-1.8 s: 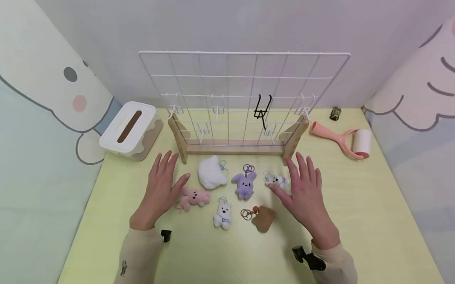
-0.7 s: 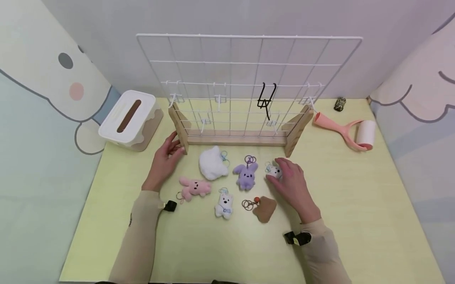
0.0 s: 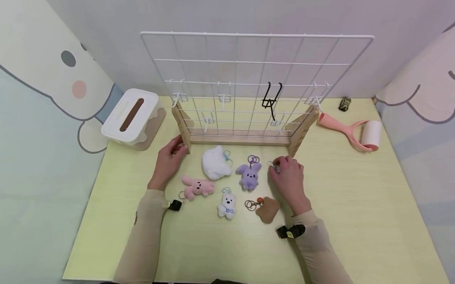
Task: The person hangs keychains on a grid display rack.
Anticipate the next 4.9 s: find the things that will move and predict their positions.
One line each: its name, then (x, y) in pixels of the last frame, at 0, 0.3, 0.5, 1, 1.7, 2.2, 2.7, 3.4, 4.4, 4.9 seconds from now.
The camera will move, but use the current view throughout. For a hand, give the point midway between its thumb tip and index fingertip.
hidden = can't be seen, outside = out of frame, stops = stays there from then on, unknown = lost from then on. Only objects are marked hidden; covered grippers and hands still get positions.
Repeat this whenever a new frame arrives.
small white bear plush keychain: (276, 169) hidden hidden hidden (280, 167) (283, 140) (304, 131) (307, 133) (305, 124) (305, 124)
right hand: (275, 166) (274, 167) (273, 167) (270, 165) (284, 149) (295, 131) (320, 117) (331, 113) (302, 119) (256, 144)

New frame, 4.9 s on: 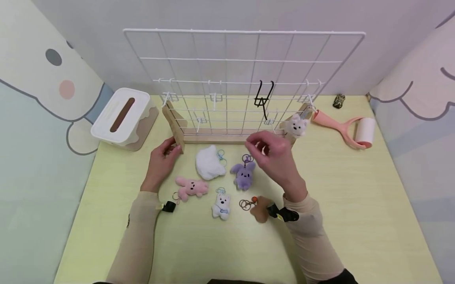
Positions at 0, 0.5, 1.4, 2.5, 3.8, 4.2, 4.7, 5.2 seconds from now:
purple bunny plush keychain: (244, 176) (244, 176) (243, 176) (243, 176) (258, 141) (261, 138) (257, 131) (256, 130)
right hand: (249, 144) (240, 156) (247, 158) (245, 161) (271, 128) (276, 122) (275, 120) (271, 120)

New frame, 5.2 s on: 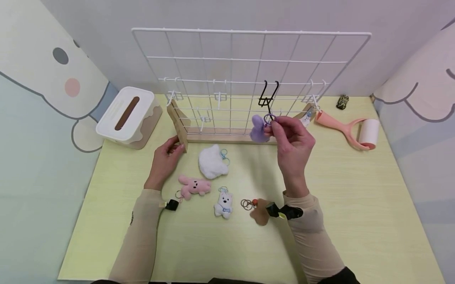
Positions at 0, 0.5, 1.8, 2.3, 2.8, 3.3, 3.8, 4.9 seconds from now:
purple bunny plush keychain: (259, 129) (261, 126) (262, 118) stops
white cat-head plush keychain: (213, 162) (213, 162) (213, 162) (213, 162) (213, 161) (212, 161) (212, 163) (224, 160)
right hand: (275, 120) (276, 122) (228, 159) (226, 162) (227, 164) (229, 166) (233, 171) (230, 153)

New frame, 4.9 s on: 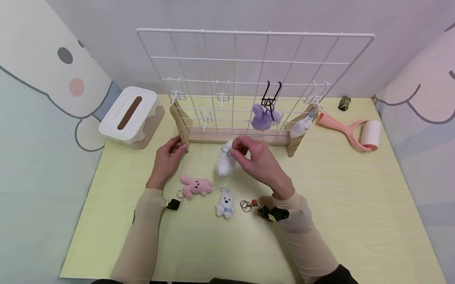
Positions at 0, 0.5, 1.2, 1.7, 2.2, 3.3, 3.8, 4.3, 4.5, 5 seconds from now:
white cat-head plush keychain: (226, 160) (231, 152) (210, 150) (206, 145) (206, 143) stops
right hand: (232, 153) (233, 141) (215, 143) (210, 139) (208, 136) (226, 153) (239, 181) (244, 203) stops

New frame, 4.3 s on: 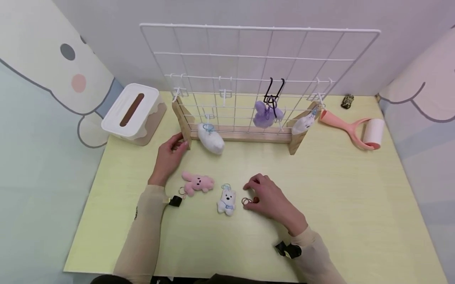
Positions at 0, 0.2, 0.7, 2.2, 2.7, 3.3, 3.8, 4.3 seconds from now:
brown plush keychain: (257, 202) (257, 202) hidden (256, 164) (265, 150) (270, 141) (272, 139) (273, 137)
right hand: (245, 201) (247, 203) (248, 200) (266, 156) (280, 137) (287, 133) (285, 135) (271, 147)

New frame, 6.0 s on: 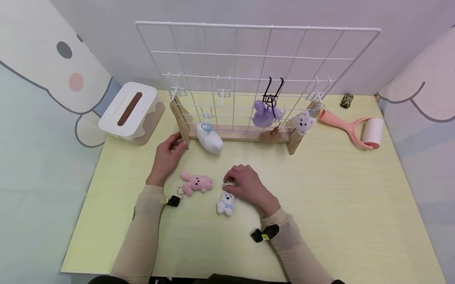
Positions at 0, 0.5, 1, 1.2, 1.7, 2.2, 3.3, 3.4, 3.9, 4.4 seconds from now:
small white bear plush keychain: (226, 203) (226, 201) (227, 201) (227, 200) (226, 195) (226, 192) (229, 169) (231, 160) (222, 145) (222, 128)
right hand: (224, 188) (226, 185) (229, 184) (230, 185) (231, 182) (233, 175) (232, 160) (232, 154) (227, 128) (225, 112)

